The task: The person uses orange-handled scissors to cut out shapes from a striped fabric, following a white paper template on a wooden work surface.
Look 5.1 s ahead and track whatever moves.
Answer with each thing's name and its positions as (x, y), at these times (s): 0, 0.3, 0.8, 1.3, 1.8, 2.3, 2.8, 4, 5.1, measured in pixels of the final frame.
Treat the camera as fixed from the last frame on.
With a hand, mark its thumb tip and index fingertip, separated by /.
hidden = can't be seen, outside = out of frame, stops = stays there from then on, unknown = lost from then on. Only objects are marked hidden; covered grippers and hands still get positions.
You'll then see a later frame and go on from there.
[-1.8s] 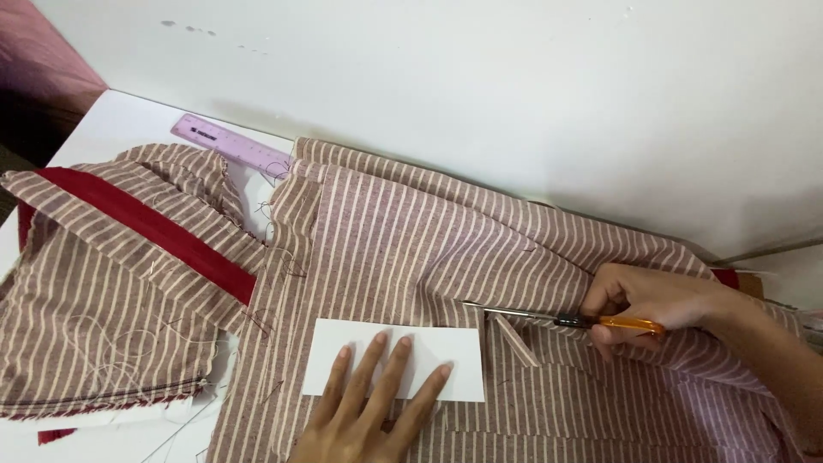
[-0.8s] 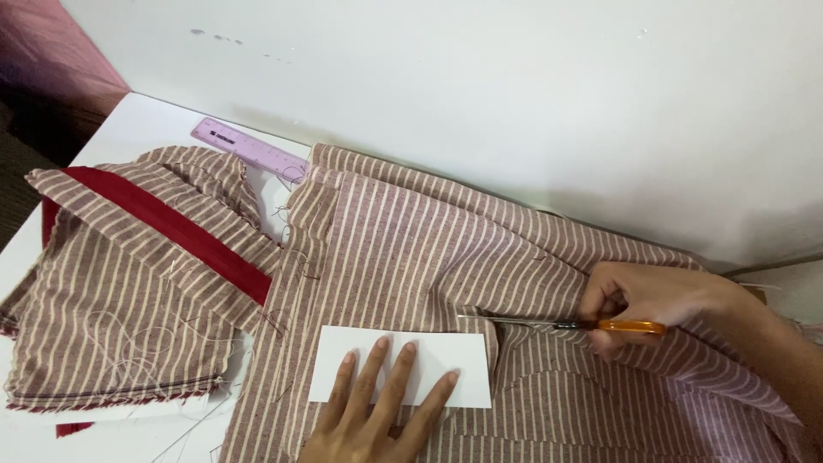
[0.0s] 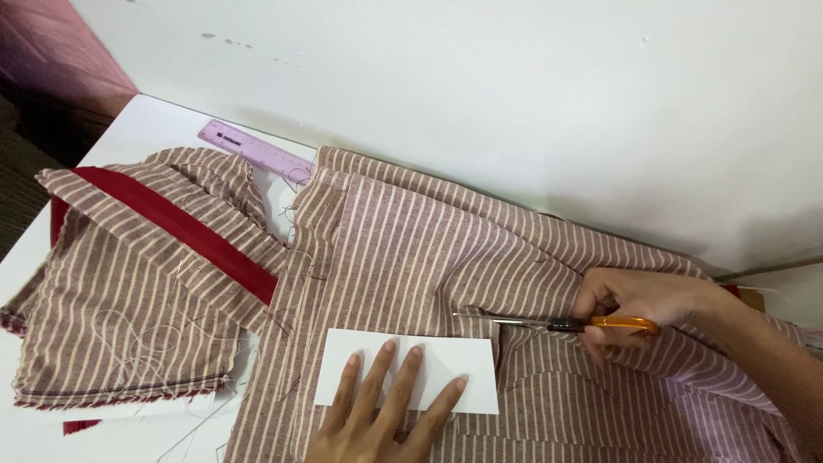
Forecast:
orange-handled scissors: (562, 324) (567, 335) (570, 337) (572, 339) (572, 348) (556, 330) (556, 333) (547, 342) (519, 340)
white paper template: (408, 373) (400, 392) (401, 418) (391, 406) (389, 455) (380, 443) (384, 445) (364, 446) (360, 451)
striped fabric cutout: (411, 376) (411, 376) (411, 376) (414, 360) (413, 379) (412, 375) (411, 378) (410, 384) (393, 387)
left hand: (468, 445)/(462, 375) (457, 445)/(450, 381) (427, 384)/(411, 327) (362, 301)/(341, 323) (339, 306)/(325, 332) (338, 308)/(333, 326) (337, 312)/(331, 327) (336, 310)/(330, 334) (336, 311)/(332, 336)
right hand: (581, 339)/(602, 363) (594, 357)/(607, 372) (596, 363)/(614, 371) (606, 368)/(608, 377) (602, 366)/(603, 390) (580, 349)/(591, 373) (586, 349)/(590, 370) (571, 366)/(582, 379) (544, 370)/(555, 383)

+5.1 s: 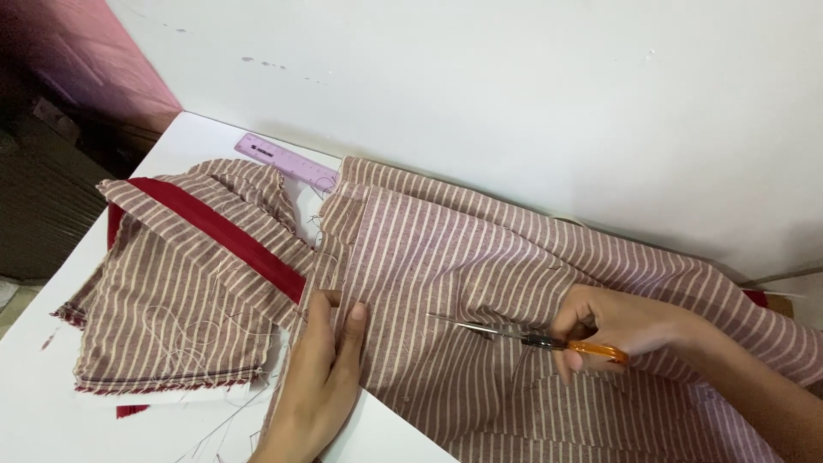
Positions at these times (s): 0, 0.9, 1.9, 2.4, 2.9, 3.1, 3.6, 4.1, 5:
orange-handled scissors: (534, 338) (508, 334) (476, 327) (466, 323) (447, 321) (437, 316) (545, 325) (576, 448) (550, 423)
white paper template: (381, 437) (373, 438) (367, 437) (370, 436) (366, 436) (368, 437) outside outside outside
striped fabric cutout: (411, 379) (393, 370) (379, 363) (376, 359) (375, 357) (375, 356) (380, 388) outside outside
left hand: (359, 307)/(355, 330) (355, 306)/(352, 322) (341, 304)/(344, 326) (333, 307)/(334, 300) (337, 308)/(336, 301) (338, 306)/(336, 315) (363, 332)/(356, 336) (502, 437)/(512, 384) (364, 460)/(369, 409)
right hand: (557, 367)/(570, 381) (533, 364)/(548, 371) (497, 354)/(513, 366) (491, 351)/(503, 362) (472, 350)/(484, 361) (460, 350)/(475, 358) (565, 354)/(567, 380) (589, 458)/(583, 449) outside

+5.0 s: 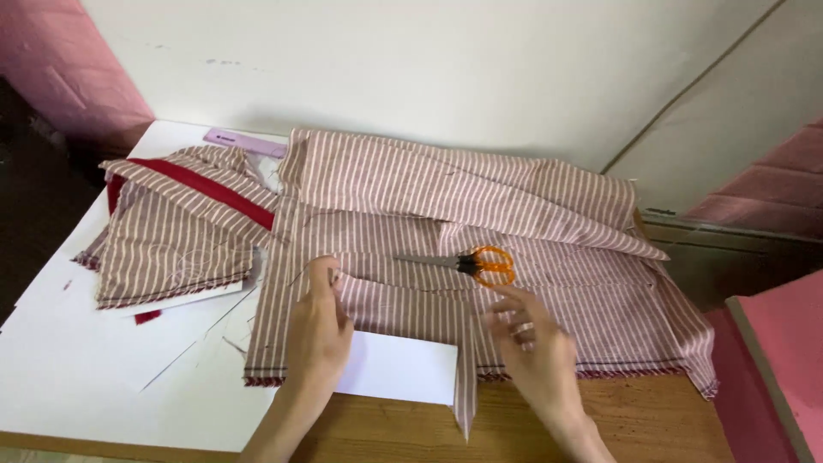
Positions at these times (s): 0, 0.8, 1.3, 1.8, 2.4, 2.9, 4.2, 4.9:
white paper template: (388, 367) (393, 326) (398, 327) (395, 325) (395, 325) (397, 327) (410, 327) (458, 304)
striped fabric cutout: (401, 332) (397, 333) (401, 334) (396, 332) (396, 332) (398, 336) (412, 335) (456, 316)
left hand: (337, 317)/(333, 271) (351, 370)/(381, 339) (340, 377)/(391, 343) (352, 412)/(342, 347) (311, 373)/(314, 335) (371, 339)/(404, 260) (404, 323)/(398, 310) (407, 318)/(385, 307)
right hand: (491, 320)/(499, 290) (427, 354)/(415, 320) (507, 284)/(502, 261) (449, 403)/(446, 380) (453, 401)/(441, 377) (442, 341)/(451, 305) (454, 311)/(448, 302) (512, 306)/(505, 280)

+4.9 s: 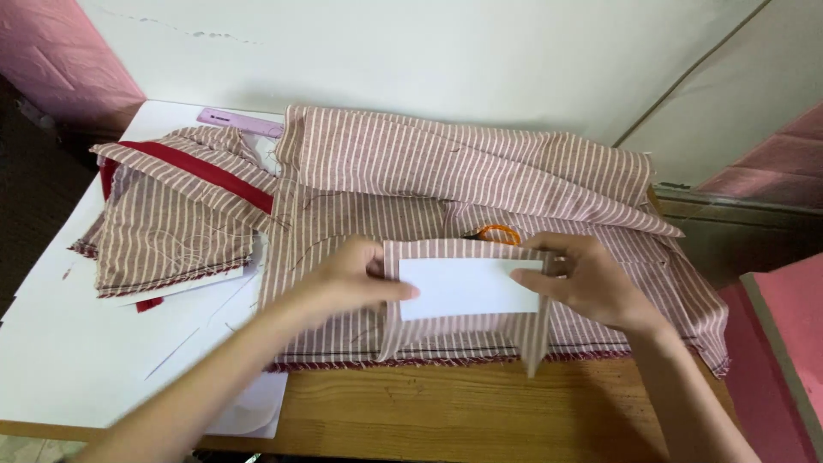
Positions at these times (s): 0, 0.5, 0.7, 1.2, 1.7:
orange-handled scissors: (486, 235) (486, 235) (486, 235) (471, 247) (561, 301)
white paper template: (468, 287) (418, 300) (403, 300) stops
striped fabric cutout: (465, 298) (422, 307) (407, 307) stops
left hand: (416, 302)/(393, 291) (432, 343)/(419, 335) (421, 355)/(425, 352) (404, 367)/(411, 313) (428, 393)/(430, 322)
right hand: (524, 288)/(516, 261) (404, 252)/(385, 253) (377, 258)/(383, 264) (510, 257)/(501, 240) (593, 336)/(609, 343)

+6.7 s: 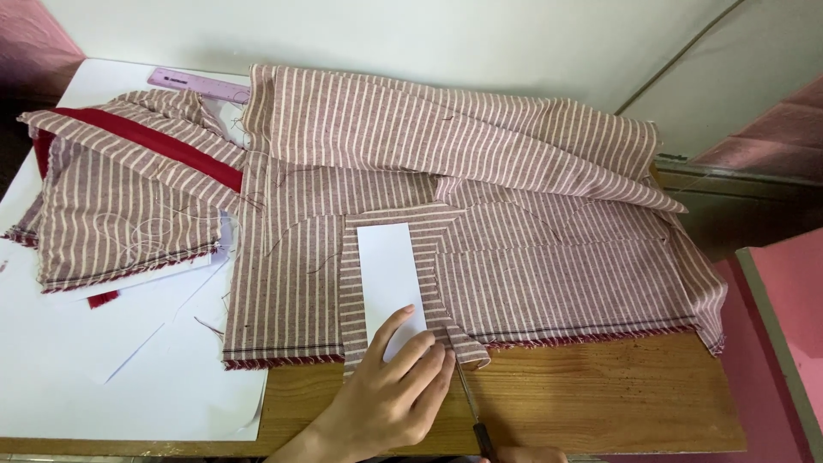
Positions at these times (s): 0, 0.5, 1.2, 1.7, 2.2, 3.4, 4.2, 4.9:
orange-handled scissors: hidden hidden (472, 387) (469, 379) (460, 357) (452, 338) (448, 313) (444, 312)
left hand: (442, 362)/(447, 359) (445, 364)/(448, 362) (453, 371)/(446, 366) (450, 372)/(444, 366) (449, 376)/(445, 368) (442, 371)/(441, 368) (449, 389)/(450, 378) (451, 396)/(452, 381)

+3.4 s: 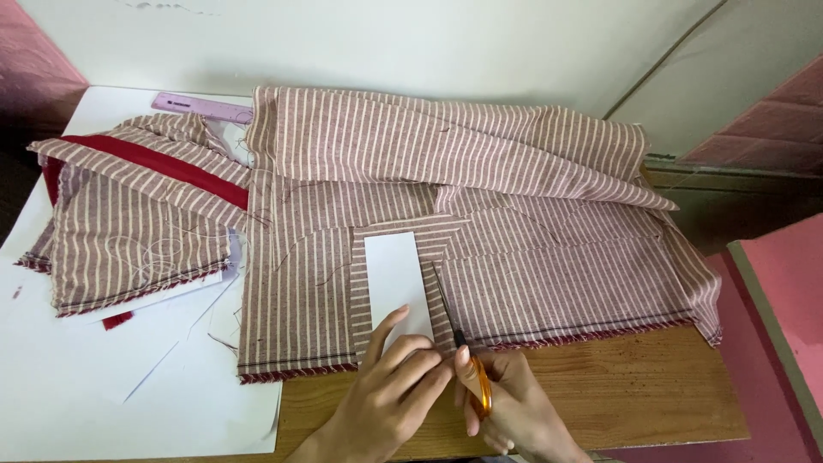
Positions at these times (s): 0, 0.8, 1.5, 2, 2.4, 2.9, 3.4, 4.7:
orange-handled scissors: (458, 337) (453, 313) (448, 312) (451, 302) (452, 296) (468, 288) (519, 251) (630, 233)
white paper template: (397, 298) (400, 304) (399, 308) (405, 313) (404, 316) (404, 317) (404, 317) (415, 319)
striped fabric cutout: (400, 301) (402, 306) (402, 310) (408, 315) (407, 317) (408, 318) (408, 318) (417, 322)
curved striped fabric scrap: hidden hidden hidden (458, 258) (458, 258) (458, 258) (458, 258) (559, 254)
left hand: (450, 368)/(449, 366) (458, 385)/(458, 374) (460, 392)/(460, 377) (464, 405)/(465, 389) (464, 410)/(466, 397) (459, 407)/(459, 395) (459, 401)/(438, 356) (426, 374)/(426, 316)
right hand: (457, 349)/(457, 407) (456, 323)/(469, 390) (441, 328)/(451, 376) (446, 322)/(455, 368) (447, 311)/(454, 360) (477, 297)/(475, 347) (499, 291)/(497, 301) (615, 264)/(582, 266)

